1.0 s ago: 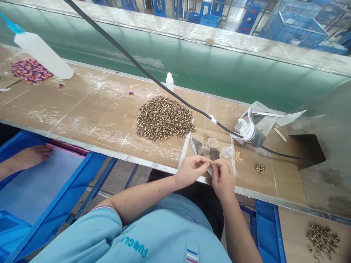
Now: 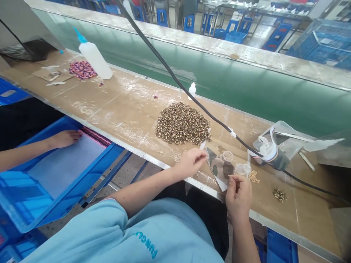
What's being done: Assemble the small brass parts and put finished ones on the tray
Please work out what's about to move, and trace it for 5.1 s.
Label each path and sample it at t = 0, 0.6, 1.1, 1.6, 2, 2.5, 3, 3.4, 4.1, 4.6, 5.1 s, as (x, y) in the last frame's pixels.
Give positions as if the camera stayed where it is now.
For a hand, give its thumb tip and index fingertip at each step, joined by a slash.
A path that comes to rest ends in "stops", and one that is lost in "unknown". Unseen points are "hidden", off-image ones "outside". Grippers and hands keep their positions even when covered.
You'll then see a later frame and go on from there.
small brass bead part: hidden hidden (206, 149) (223, 173) (224, 176) (224, 176) (225, 176) (226, 177) (226, 179) stops
tiny gold pin: (229, 176) (231, 176) (236, 174) (246, 174) (250, 170) (249, 169) (249, 170) (235, 177) (227, 180) (227, 181) hidden
left hand: (205, 160)/(209, 160) (191, 148)/(193, 149) (205, 150)/(205, 149) (227, 174)/(222, 171) (227, 178)/(223, 174) (227, 177)/(223, 174) (227, 176)/(223, 173) (230, 178)/(223, 175) stops
right hand: (232, 179)/(230, 178) (233, 179)/(231, 179) (236, 177)/(235, 177) (249, 177)/(247, 178) (253, 170)/(252, 173) (252, 170)/(252, 174) (254, 170)/(253, 174) (239, 179)/(237, 181) (230, 181)/(228, 184) (230, 181)/(228, 184) (232, 186)/(228, 182)

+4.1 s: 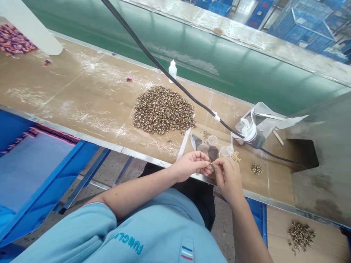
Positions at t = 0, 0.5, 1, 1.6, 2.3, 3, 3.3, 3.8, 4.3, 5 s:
small brass bead part: (211, 163) (210, 164) (211, 164) (210, 164) (210, 170) (193, 152) (187, 142) (192, 143) stops
left hand: (214, 164)/(207, 161) (214, 164)/(207, 161) (214, 163)/(207, 161) (213, 164)/(208, 164) (213, 169)/(210, 169) (193, 155)/(193, 154) (183, 143)/(187, 144) (188, 143)/(191, 146) (189, 145)/(191, 147) (188, 146)/(191, 149)
right hand: (214, 164)/(213, 167) (214, 164)/(213, 167) (216, 169)/(213, 165) (213, 172)/(211, 163) (215, 173)/(213, 169) (209, 165)/(208, 160) (193, 145)/(198, 137) (197, 146)/(193, 141) (196, 146)/(193, 142) (198, 147)/(193, 144)

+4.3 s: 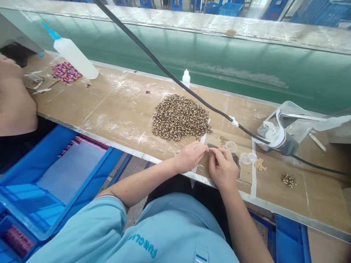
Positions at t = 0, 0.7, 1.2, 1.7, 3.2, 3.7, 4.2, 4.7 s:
small brass bead part: (209, 150) (210, 151) (208, 151) (210, 155) (276, 177) stops
left hand: (206, 151)/(208, 154) (205, 153)/(208, 155) (211, 152)/(206, 150) (212, 156)/(208, 155) (184, 145)/(186, 147) (188, 150)/(188, 152) (187, 147)/(190, 148) (216, 165)/(216, 164)
right hand: (214, 153)/(209, 149) (215, 153)/(210, 151) (216, 154)/(214, 150) (213, 159)/(210, 156) (280, 181)/(282, 178) (272, 176)/(269, 178) (263, 171)/(259, 172) (262, 169)/(259, 171)

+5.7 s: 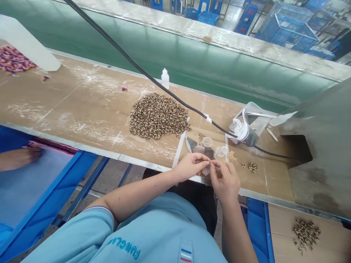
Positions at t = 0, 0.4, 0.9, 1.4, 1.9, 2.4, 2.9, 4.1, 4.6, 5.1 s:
tiny gold pin: (211, 161) (209, 162) (210, 163) (209, 163) (210, 164) (210, 165) (211, 165) (228, 151) stops
left hand: (213, 164)/(211, 164) (212, 161)/(209, 163) (213, 164)/(210, 165) (212, 164)/(210, 164) (212, 166)/(210, 164) (210, 166)/(211, 167) (207, 166)/(211, 167) (211, 165)/(209, 164) stops
right hand: (212, 164)/(210, 163) (212, 168)/(207, 161) (212, 166)/(210, 165) (212, 166)/(208, 164) (212, 167)/(209, 165) (212, 168)/(210, 166) (213, 168)/(211, 166) (230, 152)/(231, 153) stops

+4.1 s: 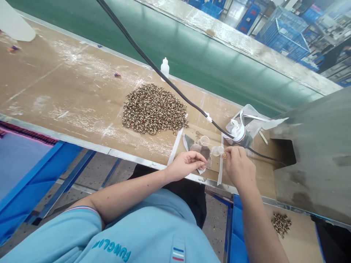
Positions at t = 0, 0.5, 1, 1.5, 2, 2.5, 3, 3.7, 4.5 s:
tiny gold pin: (224, 151) (222, 150) (222, 150) (223, 152) (206, 161) (205, 161) hidden hidden hidden
right hand: (226, 152)/(226, 153) (224, 152)/(225, 154) (226, 152)/(224, 153) (226, 153)/(225, 155) (209, 161)/(206, 163) (207, 161)/(206, 164) (207, 163)/(204, 166) (206, 169)/(202, 160) (208, 169)/(204, 165)

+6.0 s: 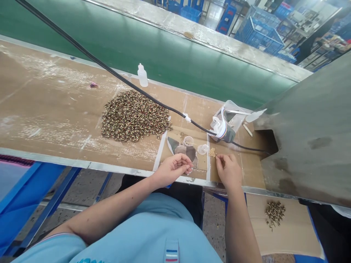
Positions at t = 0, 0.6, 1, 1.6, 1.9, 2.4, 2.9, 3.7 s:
tiny gold pin: (216, 156) (190, 160) (189, 162) (190, 164) stops
right hand: (218, 158)/(216, 159) (192, 162)/(191, 162) (192, 165)/(190, 162) (193, 167)/(191, 165) (192, 167)/(191, 165) stops

